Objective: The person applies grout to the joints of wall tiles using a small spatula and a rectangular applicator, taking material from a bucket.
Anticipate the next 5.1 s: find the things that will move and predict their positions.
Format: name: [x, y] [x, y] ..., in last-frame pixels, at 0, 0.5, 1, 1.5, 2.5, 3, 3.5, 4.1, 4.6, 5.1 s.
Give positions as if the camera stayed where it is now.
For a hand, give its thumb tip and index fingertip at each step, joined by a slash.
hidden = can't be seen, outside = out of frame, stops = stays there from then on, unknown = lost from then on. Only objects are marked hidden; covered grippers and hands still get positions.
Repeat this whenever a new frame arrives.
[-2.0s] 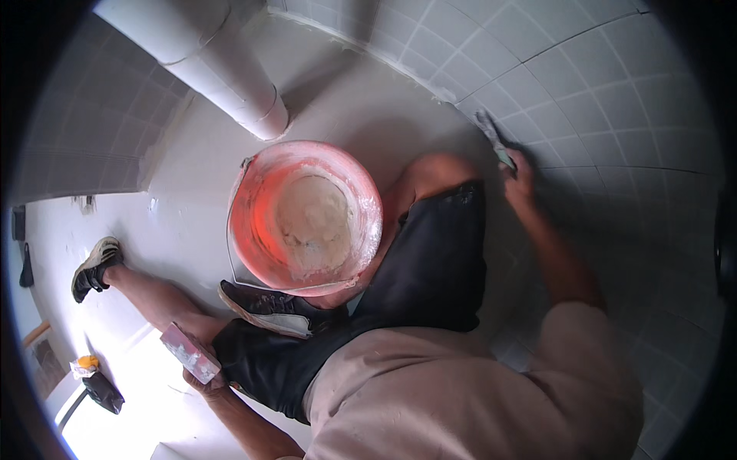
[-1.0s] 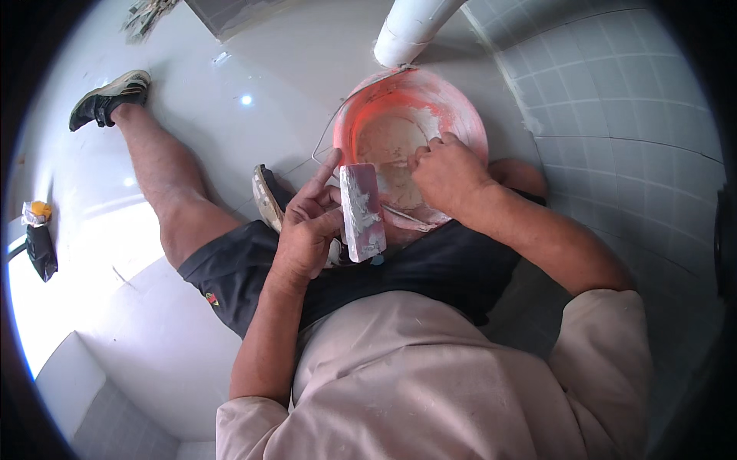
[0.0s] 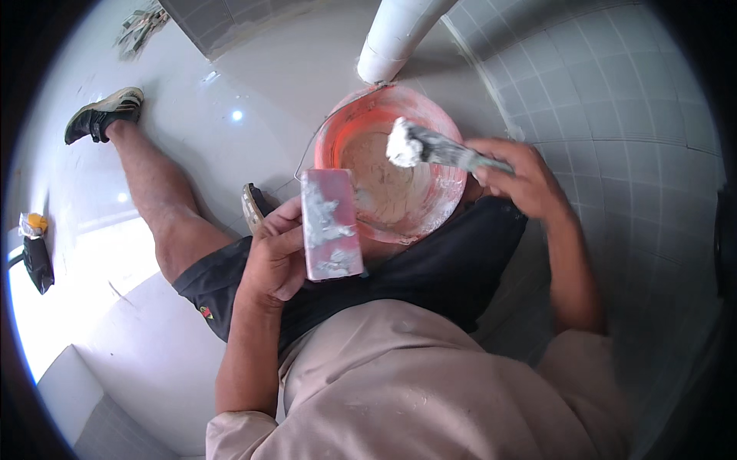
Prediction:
metal putty knife with green handle: [451, 153] [465, 189] [428, 210] [478, 204] [500, 253] [564, 198] [520, 164] [527, 168] [531, 175] [532, 181]
pink rectangular grout applicator: [330, 224] [432, 181] [375, 201] [365, 215] [448, 250] [412, 299] [325, 309] [327, 298] [300, 287] [341, 253]
left hand: [316, 228]/[325, 193] [419, 181]/[430, 147] [366, 204]/[385, 164] [343, 215]/[366, 179] [429, 248]/[453, 211] [400, 289]/[421, 275] [317, 303]/[322, 281] [317, 292]/[324, 265] [289, 258]/[298, 241] [339, 246]/[336, 214]
right hand: [479, 175]/[467, 155] [490, 219]/[485, 194] [451, 230]/[426, 209] [509, 227]/[500, 196] [536, 259]/[533, 241] [560, 219]/[568, 207] [522, 186]/[523, 170] [527, 182]/[533, 174] [534, 190]/[539, 183] [533, 196]/[538, 192]

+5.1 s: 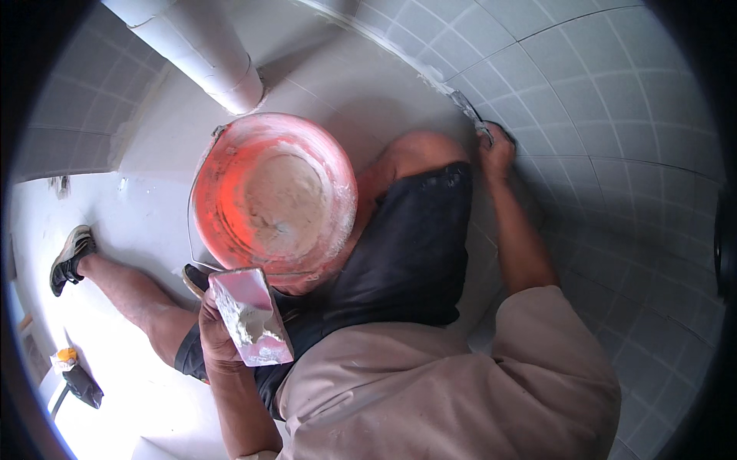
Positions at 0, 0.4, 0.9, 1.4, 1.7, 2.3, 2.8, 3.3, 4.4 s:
metal putty knife with green handle: [473, 116] [449, 177] [400, 216] [491, 139] [469, 129] [479, 121] [481, 132] [445, 104] [473, 125]
pink rectangular grout applicator: [250, 317] [297, 237] [322, 231] [351, 276] [268, 306] [250, 319] stops
left hand: [240, 317]/[237, 281] [276, 246]/[282, 202] [302, 233]/[311, 189] [334, 282]/[344, 239] [251, 315]/[253, 278] [229, 320]/[230, 288] [222, 318]/[226, 288] [230, 327]/[227, 292] [227, 323]/[230, 286]
right hand: [482, 132]/[485, 125] [472, 202]/[469, 172] [430, 232]/[423, 207] [498, 165]/[507, 150] [478, 147]/[482, 136] [485, 137]/[487, 126] [486, 146]/[490, 135] [451, 125]/[456, 112] [481, 142]/[484, 129]

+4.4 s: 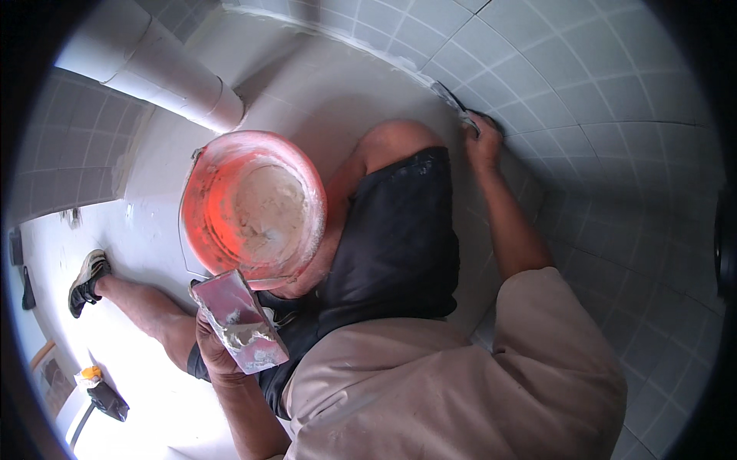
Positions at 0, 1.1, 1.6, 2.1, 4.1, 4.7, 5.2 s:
metal putty knife with green handle: [457, 109] [474, 141] [405, 205] [378, 223] [473, 120] [475, 121] [453, 112]
pink rectangular grout applicator: [240, 322] [297, 248] [277, 242] [298, 265] [249, 331] [243, 331] [243, 328]
left hand: [221, 326]/[224, 293] [281, 258]/[289, 218] [259, 251]/[262, 209] [278, 272]/[282, 228] [235, 337]/[231, 307] [231, 336]/[228, 305] [221, 332]/[226, 294]
right hand: [469, 126]/[469, 112] [488, 173]/[483, 151] [434, 231]/[424, 203] [423, 229]/[408, 205] [482, 137]/[484, 123] [486, 136]/[488, 124] [458, 130]/[465, 118]

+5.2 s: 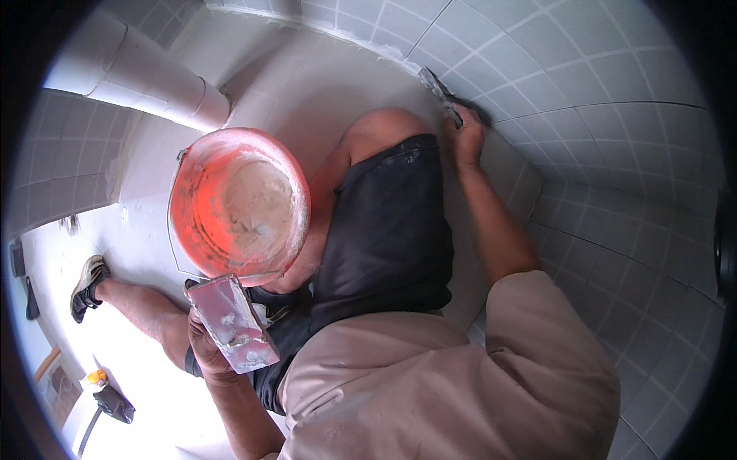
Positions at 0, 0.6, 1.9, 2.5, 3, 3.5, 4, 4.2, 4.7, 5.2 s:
metal putty knife with green handle: [443, 99] [437, 102] [455, 108] [472, 122] [411, 187] [339, 220] [312, 278] [339, 284] [506, 140] [485, 127]
pink rectangular grout applicator: [233, 324] [231, 317] [229, 318] [235, 315] [259, 278] [214, 276] [239, 291] [252, 308] [300, 328] [269, 343]
left hand: [211, 329]/[216, 292] [214, 324]/[214, 287] [216, 324]/[215, 291] [216, 316]/[219, 281] [245, 288]/[250, 247] [206, 293]/[200, 248] [221, 300]/[220, 252] [232, 313]/[241, 270] [284, 326]/[297, 299] [255, 341]/[260, 316]
right hand: [449, 117]/[455, 105] [446, 124]/[451, 113] [464, 128]/[471, 115] [473, 138]/[481, 131] [434, 203]/[421, 171] [363, 254]/[351, 223] [357, 272]/[325, 261] [385, 271]/[357, 261] [514, 166]/[522, 152] [495, 141]/[497, 128]

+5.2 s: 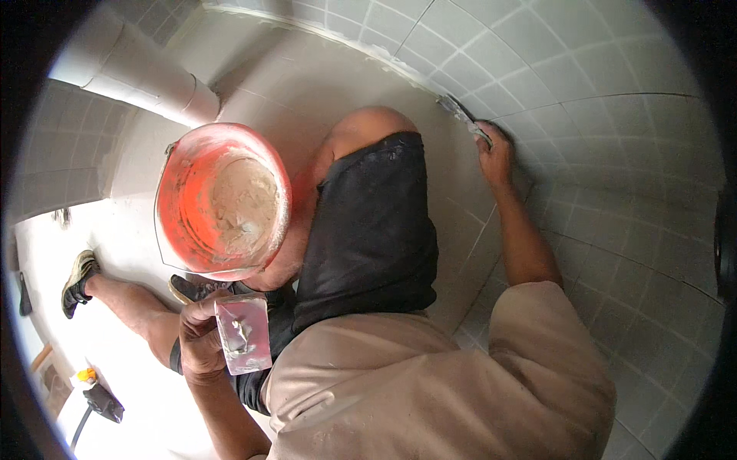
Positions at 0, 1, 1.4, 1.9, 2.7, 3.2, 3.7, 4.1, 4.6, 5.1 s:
metal putty knife with green handle: [469, 123] [478, 120] [477, 116] [432, 100] [519, 143] [286, 211] [277, 221] [280, 195] [298, 219] [288, 222]
pink rectangular grout applicator: [244, 333] [245, 331] [240, 331] [236, 332] [226, 314] [254, 314] [260, 305] [258, 315] [262, 314] [265, 315]
left hand: [230, 331]/[236, 307] [229, 330]/[236, 305] [224, 330]/[226, 304] [222, 334]/[222, 308] [217, 312]/[217, 290] [244, 319]/[225, 276] [254, 308]/[237, 270] [254, 316]/[241, 281] [259, 314]/[249, 279] [258, 314]/[250, 281]
right hand: [478, 137]/[480, 124] [491, 137]/[492, 123] [483, 136]/[487, 123] [433, 118]/[441, 107] [517, 164]/[525, 156] [312, 199]/[299, 190] [295, 215]/[291, 209] [300, 188]/[305, 179] [322, 226]/[331, 224] [303, 219]/[305, 216]

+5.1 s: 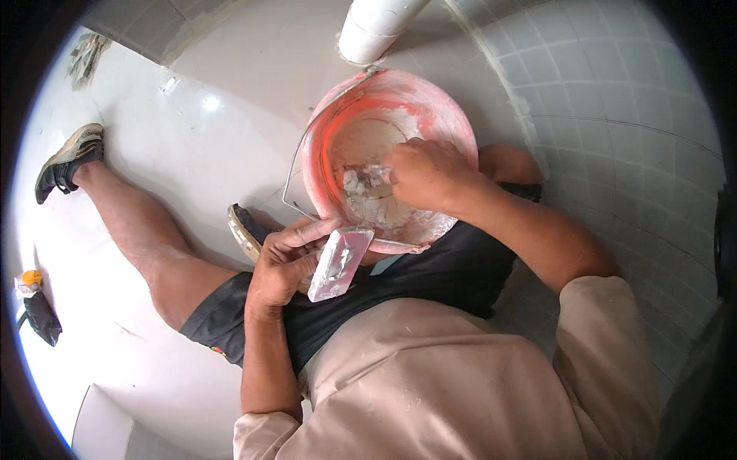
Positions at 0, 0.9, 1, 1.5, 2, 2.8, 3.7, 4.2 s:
metal putty knife with green handle: [378, 176] [436, 174] [456, 184] [462, 199] [487, 205] [488, 225] [542, 233] [553, 216]
pink rectangular grout applicator: [340, 263] [339, 297] [349, 302] [433, 215] [387, 213] [390, 249] [471, 280] [353, 295]
left hand: [330, 260]/[335, 220] [328, 291]/[333, 258] [337, 293]/[339, 255] [419, 230]/[426, 179] [377, 232]/[381, 173] [370, 262]/[384, 198] [456, 282]/[477, 237] [354, 284]/[351, 247]
right hand: [400, 178]/[397, 177] [462, 179]/[447, 163] [483, 199]/[467, 178] [482, 230]/[486, 208] [508, 235]/[505, 211] [515, 246]/[515, 226] [559, 254]/[569, 240] [553, 235]/[558, 225]

